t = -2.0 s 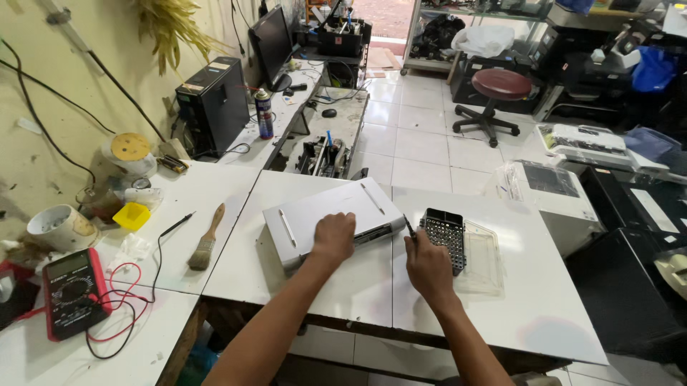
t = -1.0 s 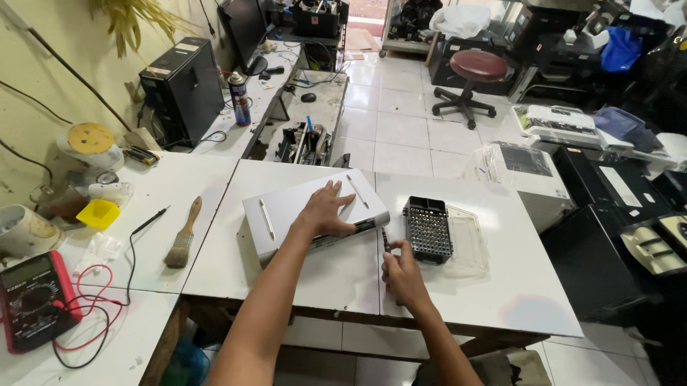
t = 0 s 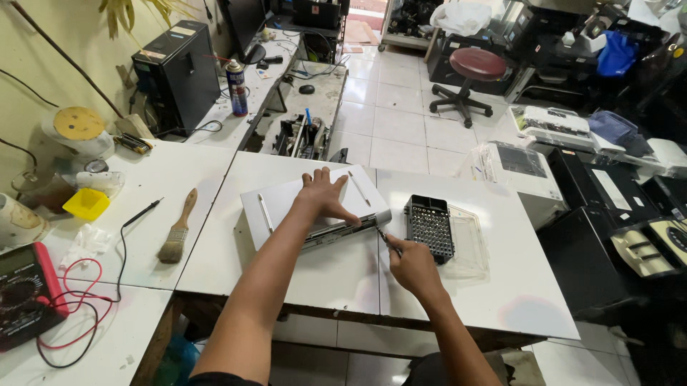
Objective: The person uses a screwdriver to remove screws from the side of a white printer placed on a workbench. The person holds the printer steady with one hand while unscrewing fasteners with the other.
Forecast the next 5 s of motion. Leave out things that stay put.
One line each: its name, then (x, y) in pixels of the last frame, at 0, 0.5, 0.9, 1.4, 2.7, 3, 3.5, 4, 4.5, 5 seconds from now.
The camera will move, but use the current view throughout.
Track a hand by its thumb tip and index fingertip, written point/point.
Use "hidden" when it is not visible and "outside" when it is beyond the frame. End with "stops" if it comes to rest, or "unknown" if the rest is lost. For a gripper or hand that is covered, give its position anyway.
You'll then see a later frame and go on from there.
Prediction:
right hand: (392, 255)/(384, 242) (388, 243)/(379, 249) (390, 238)/(389, 250) (388, 245)/(391, 245) (393, 238)/(390, 247) (391, 239)/(397, 240) (388, 240)/(392, 237) (390, 240)/(392, 236) (388, 236)/(396, 246) (397, 247)/(395, 235)

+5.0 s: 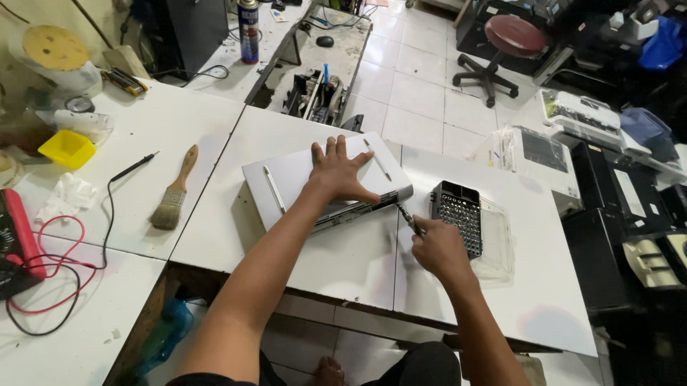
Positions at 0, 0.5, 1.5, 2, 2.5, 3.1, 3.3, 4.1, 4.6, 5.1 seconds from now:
right hand: (417, 238)/(415, 224) (415, 227)/(417, 223) (413, 215)/(415, 206) (407, 224)/(415, 217) (413, 212)/(415, 214) (405, 222)/(418, 196) (409, 215)/(415, 205) (404, 220)/(404, 212) (400, 221)/(415, 206) (410, 213)/(419, 206)

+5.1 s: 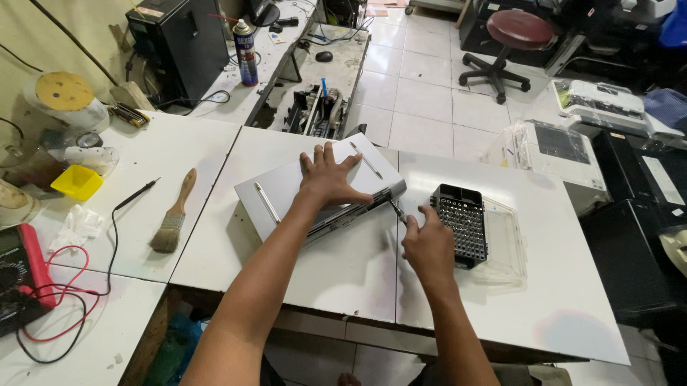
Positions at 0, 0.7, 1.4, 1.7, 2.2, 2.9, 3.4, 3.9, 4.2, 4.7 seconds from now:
black and silver screwdriver: (403, 217) (404, 216) (406, 216) (407, 215) (405, 214) (406, 213) (406, 216) (395, 234) (384, 244) (383, 240)
right hand: (406, 220)/(416, 212) (399, 218)/(414, 209) (408, 223)/(419, 199) (406, 226)/(417, 201) (408, 219)/(424, 202) (410, 220)/(419, 211) (410, 220)/(411, 218) (395, 248)/(401, 235) (387, 256)/(388, 245) (388, 246)/(390, 244)

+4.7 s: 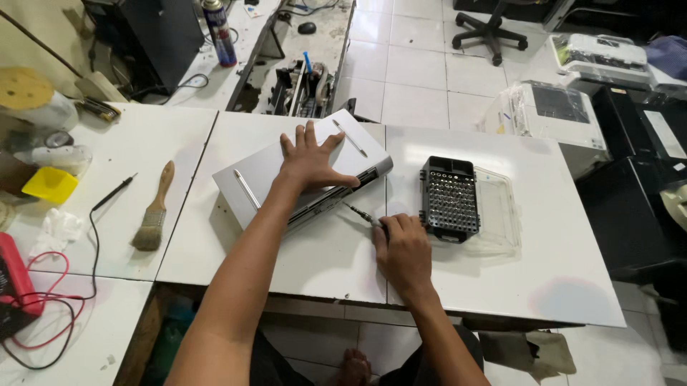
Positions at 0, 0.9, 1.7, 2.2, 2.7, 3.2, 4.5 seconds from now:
white and silver portable printer: (303, 173) (305, 173) (306, 172) (305, 172) (304, 175) (304, 172) (317, 188)
black and silver screwdriver: (371, 220) (389, 209) (387, 207) (387, 207) (384, 207) (384, 209) (368, 236)
left hand: (363, 185)/(340, 136) (362, 191)/(343, 135) (331, 204)/(338, 169) (337, 192)/(335, 175) (304, 206)/(321, 184) (315, 202)/(329, 180) (313, 221)/(327, 207)
right hand: (376, 226)/(380, 223) (393, 216)/(395, 215) (392, 214)/(394, 214) (391, 214)/(393, 216) (389, 214)/(390, 216) (385, 214)/(390, 212) (356, 241)/(373, 215)

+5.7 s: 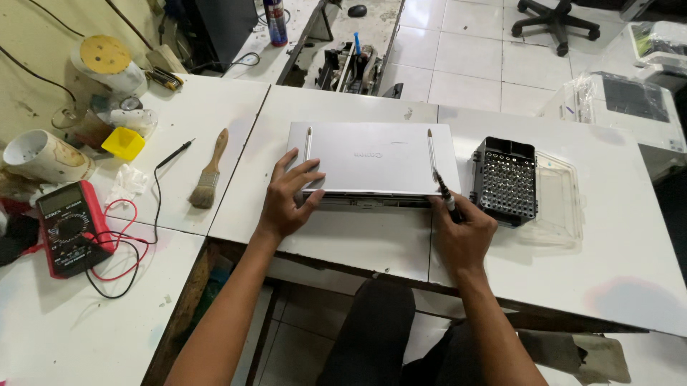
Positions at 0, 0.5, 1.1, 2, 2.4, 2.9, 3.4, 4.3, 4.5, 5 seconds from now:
white and silver portable printer: (370, 163) (372, 161) (373, 155) (381, 153) (386, 152) (387, 149) (383, 150) stops
black and silver screwdriver: (444, 192) (460, 188) (462, 182) (445, 192) (444, 188) (444, 188) (443, 188) (453, 208) (456, 203) (452, 199)
left hand: (326, 191)/(325, 176) (328, 188)/(327, 174) (370, 189)/(354, 167) (425, 184)/(418, 144) (438, 184)/(429, 134) (436, 185)/(432, 131) (431, 181)/(425, 130) (428, 177)/(426, 129) stops
right hand: (434, 196)/(438, 194) (447, 190)/(448, 189) (455, 192)/(454, 187) (444, 206)/(445, 191) (442, 203)/(446, 189) unknown

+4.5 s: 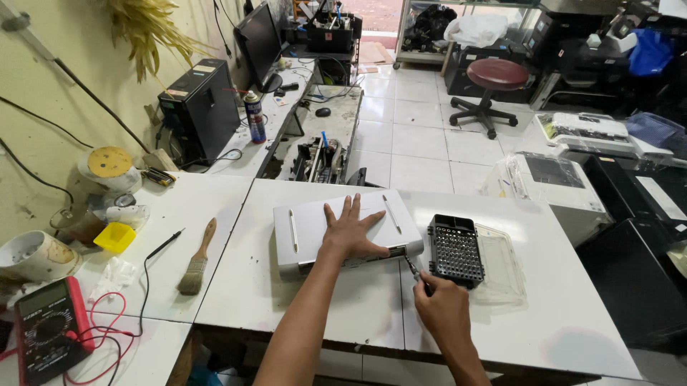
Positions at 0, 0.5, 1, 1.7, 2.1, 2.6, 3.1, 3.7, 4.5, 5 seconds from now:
right hand: (419, 284)/(420, 274) (419, 276)/(409, 281) (413, 277)/(423, 274) (417, 270)/(418, 275) (416, 269)/(417, 285) (414, 269)/(419, 270) (416, 281)/(421, 274) (410, 285)/(412, 287) stops

